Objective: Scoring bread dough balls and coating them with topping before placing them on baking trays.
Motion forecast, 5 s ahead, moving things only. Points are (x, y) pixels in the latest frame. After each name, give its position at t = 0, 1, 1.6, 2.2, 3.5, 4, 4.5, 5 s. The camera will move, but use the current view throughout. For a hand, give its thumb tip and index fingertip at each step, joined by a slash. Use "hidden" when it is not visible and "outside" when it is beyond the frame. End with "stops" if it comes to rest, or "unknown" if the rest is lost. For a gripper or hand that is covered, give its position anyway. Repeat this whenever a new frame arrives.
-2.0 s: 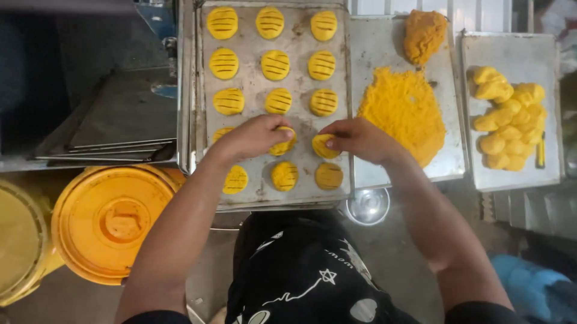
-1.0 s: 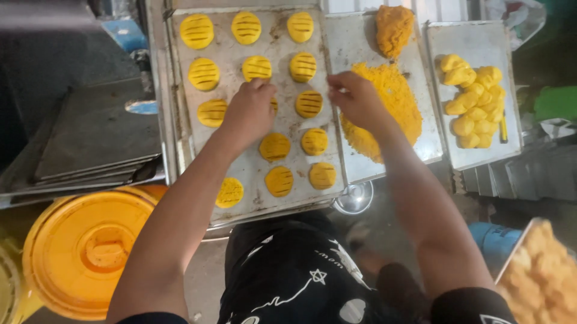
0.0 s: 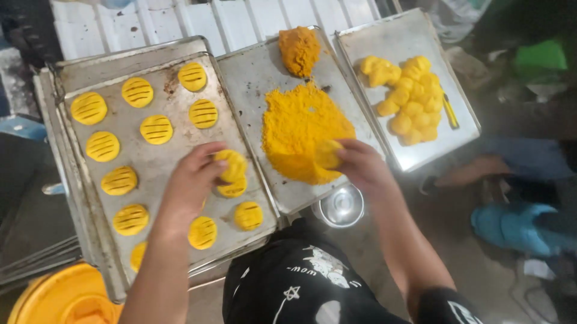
scored yellow dough round: (230, 166) (318, 138) (299, 146) (301, 152) (165, 169) (159, 168) stops
scored yellow dough round: (328, 154) (390, 148) (323, 146) (326, 152) (198, 158) stops
scored yellow dough round: (156, 130) (156, 130) (156, 130) (156, 130) (156, 130) (156, 130) (143, 128) (262, 146)
scored yellow dough round: (203, 113) (203, 113) (203, 113) (203, 113) (203, 113) (203, 113) (186, 122) (359, 149)
left hand: (223, 163)/(226, 149) (344, 157)/(327, 130) (263, 145)/(289, 138) (278, 142)/(296, 141) (160, 173)/(163, 155) (96, 137)/(102, 123) (143, 135)/(140, 126) (259, 144)/(262, 135)
right hand: (339, 151)/(330, 141) (411, 141)/(388, 137) (330, 184)/(325, 152) (347, 159)/(336, 145) (196, 152)/(202, 145) (186, 110)/(192, 104) (186, 123)/(191, 113) (377, 143)/(362, 138)

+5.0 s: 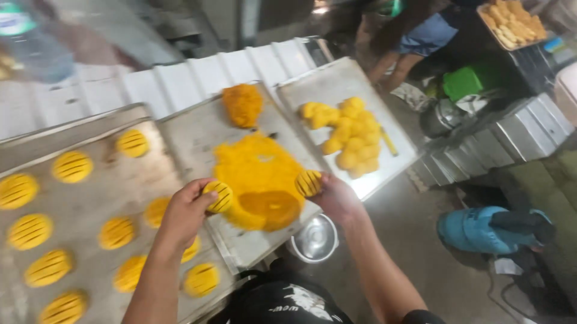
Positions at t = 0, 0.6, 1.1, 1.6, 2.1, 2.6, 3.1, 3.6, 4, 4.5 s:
scored yellow dough round: (217, 196) (282, 179) (287, 191) (268, 200) (256, 205) (173, 212) (66, 207) (78, 203) (90, 209) (90, 209)
scored yellow dough round: (309, 184) (358, 179) (347, 178) (291, 171) (300, 172) (248, 178) (114, 188) (121, 187) (137, 189) (137, 189)
scored yellow dough round: (72, 167) (72, 167) (72, 167) (72, 167) (72, 167) (72, 167) (72, 167) (72, 167) (77, 170) (83, 174)
scored yellow dough round: (133, 143) (133, 143) (133, 143) (133, 143) (133, 143) (133, 143) (133, 143) (133, 143) (125, 153) (155, 144)
left hand: (214, 195)/(217, 185) (281, 184)/(272, 175) (316, 206)/(293, 184) (277, 207)/(249, 189) (245, 206)/(238, 195) (162, 205)/(172, 194) (82, 185)/(96, 183) (87, 196)/(85, 189) (59, 169)/(57, 156) (85, 177)/(78, 170)
right hand: (322, 176)/(310, 173) (373, 170)/(357, 165) (365, 168)/(349, 166) (300, 187)/(293, 164) (318, 163)/(298, 163) (264, 168)/(253, 161) (128, 172)/(122, 165) (132, 177)/(134, 166) (113, 145)/(121, 132) (154, 142)/(155, 134)

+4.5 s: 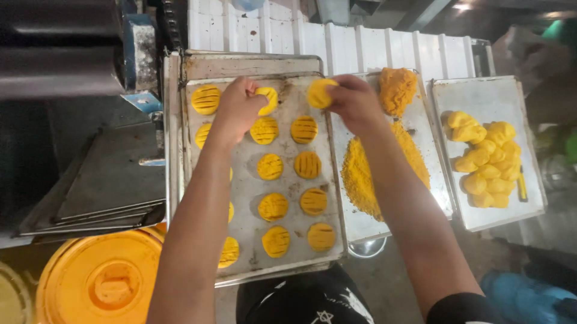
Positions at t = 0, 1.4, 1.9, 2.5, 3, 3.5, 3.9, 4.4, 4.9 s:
scored yellow dough round: (265, 100) (413, 157) (375, 179) (290, 139) (270, 96) (271, 96) (263, 96) stops
scored yellow dough round: (322, 93) (460, 184) (413, 165) (401, 137) (306, 92) (300, 94) stops
scored yellow dough round: (204, 136) (204, 136) (204, 136) (204, 136) (204, 136) (204, 136) (204, 136) (227, 141) (154, 186)
left hand: (266, 103)/(260, 94) (411, 161)/(396, 149) (354, 177)/(361, 168) (280, 126)/(286, 124) (279, 79)/(271, 86) (262, 92)/(263, 79) (230, 96)/(236, 87) (220, 145)/(216, 137) (151, 186)/(151, 174)
right hand: (330, 92)/(328, 84) (497, 186)/(473, 175) (412, 198)/(413, 165) (428, 127)/(409, 124) (306, 80)/(303, 77) (303, 88)/(301, 77) (317, 93)/(318, 82) (265, 169)/(259, 153) (223, 168)/(218, 152)

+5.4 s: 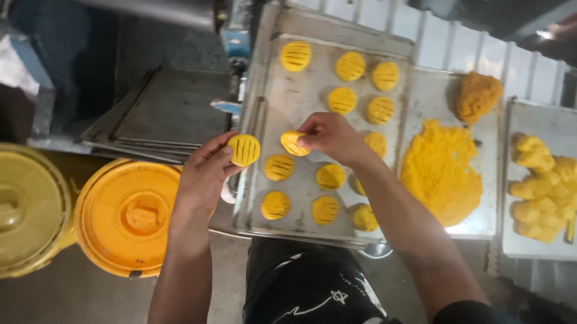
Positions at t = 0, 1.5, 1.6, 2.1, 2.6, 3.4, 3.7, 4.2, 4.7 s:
scored yellow dough round: (243, 149) (458, 185) (476, 177) (445, 177) (445, 180) (282, 108) (289, 108) (284, 104) (279, 107)
scored yellow dough round: (295, 142) (543, 237) (539, 229) (460, 193) (496, 204) (376, 156) (361, 160) (285, 130) (319, 125)
left hand: (229, 148)/(237, 135) (475, 204)/(455, 178) (482, 187)/(460, 171) (435, 163)/(438, 161) (444, 160)/(444, 165) (295, 89)/(287, 101) (303, 97)/(289, 99) (274, 104)/(272, 94) (271, 159)/(277, 147)
right hand: (303, 143)/(304, 134) (566, 242)/(544, 226) (560, 237)/(542, 222) (443, 225)/(452, 191) (528, 204)/(498, 192) (392, 162)/(391, 151) (372, 164)/(372, 154) (292, 131)/(296, 122) (327, 122)/(331, 114)

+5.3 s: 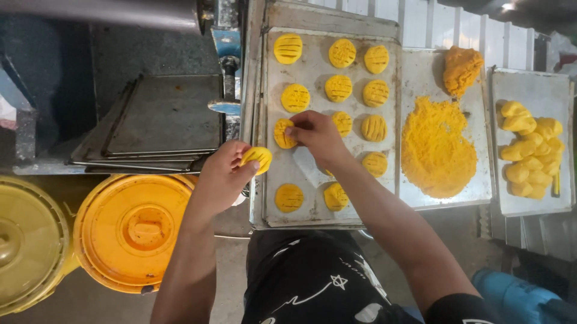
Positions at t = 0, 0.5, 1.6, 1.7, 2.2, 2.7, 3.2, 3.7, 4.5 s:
scored yellow dough round: (286, 133) (270, 141) stops
scored yellow dough round: (256, 160) (246, 159) (273, 180) (319, 179) (463, 143) (445, 165) (424, 164) (435, 171) (258, 166)
scored yellow dough round: (288, 48) (288, 48) (374, 66) (450, 99) (544, 202) (552, 196) (465, 186) (483, 171) (467, 159)
left hand: (257, 163)/(253, 153) (246, 161)/(242, 149) (275, 186)/(276, 166) (321, 185)/(322, 164) (467, 150)/(466, 135) (467, 186)/(455, 159) (428, 161)/(417, 152) (432, 161)/(431, 158) (264, 152)/(265, 149)
right hand: (291, 130)/(291, 122) (307, 123)/(311, 116) (397, 67)/(390, 52) (476, 100)/(460, 84) (574, 211)/(552, 191) outside/(561, 183) (476, 199)/(470, 172) (521, 183)/(480, 166) (522, 167)/(482, 153)

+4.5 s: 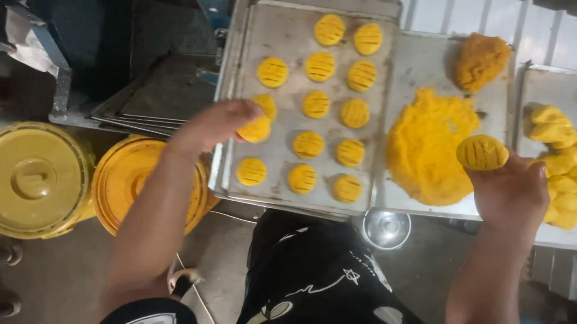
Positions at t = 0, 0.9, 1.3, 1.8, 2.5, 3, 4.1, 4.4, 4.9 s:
scored yellow dough round: (272, 72) (272, 72) (272, 72) (272, 72) (272, 72) (273, 79) (271, 59) stops
scored yellow dough round: (254, 128) (261, 142) stops
scored yellow dough round: (482, 153) (400, 147) (352, 115) (282, 32) (271, 27) (276, 20) stops
left hand: (259, 113)/(265, 114) (242, 145)/(250, 122) (240, 143)/(247, 121) (188, 153)/(193, 126) (155, 143)/(156, 123) (165, 139)/(169, 120) (207, 120)/(213, 100) (267, 94)/(271, 80) (265, 103)/(271, 94)
right hand: (544, 166)/(499, 147) (440, 158)/(417, 144) (362, 118)/(361, 105) (288, 7)/(285, 7) (273, 14)/(282, 9) (270, 66)/(273, 65) (303, 59)/(302, 49) (390, 142)/(389, 129) (418, 204)/(414, 192)

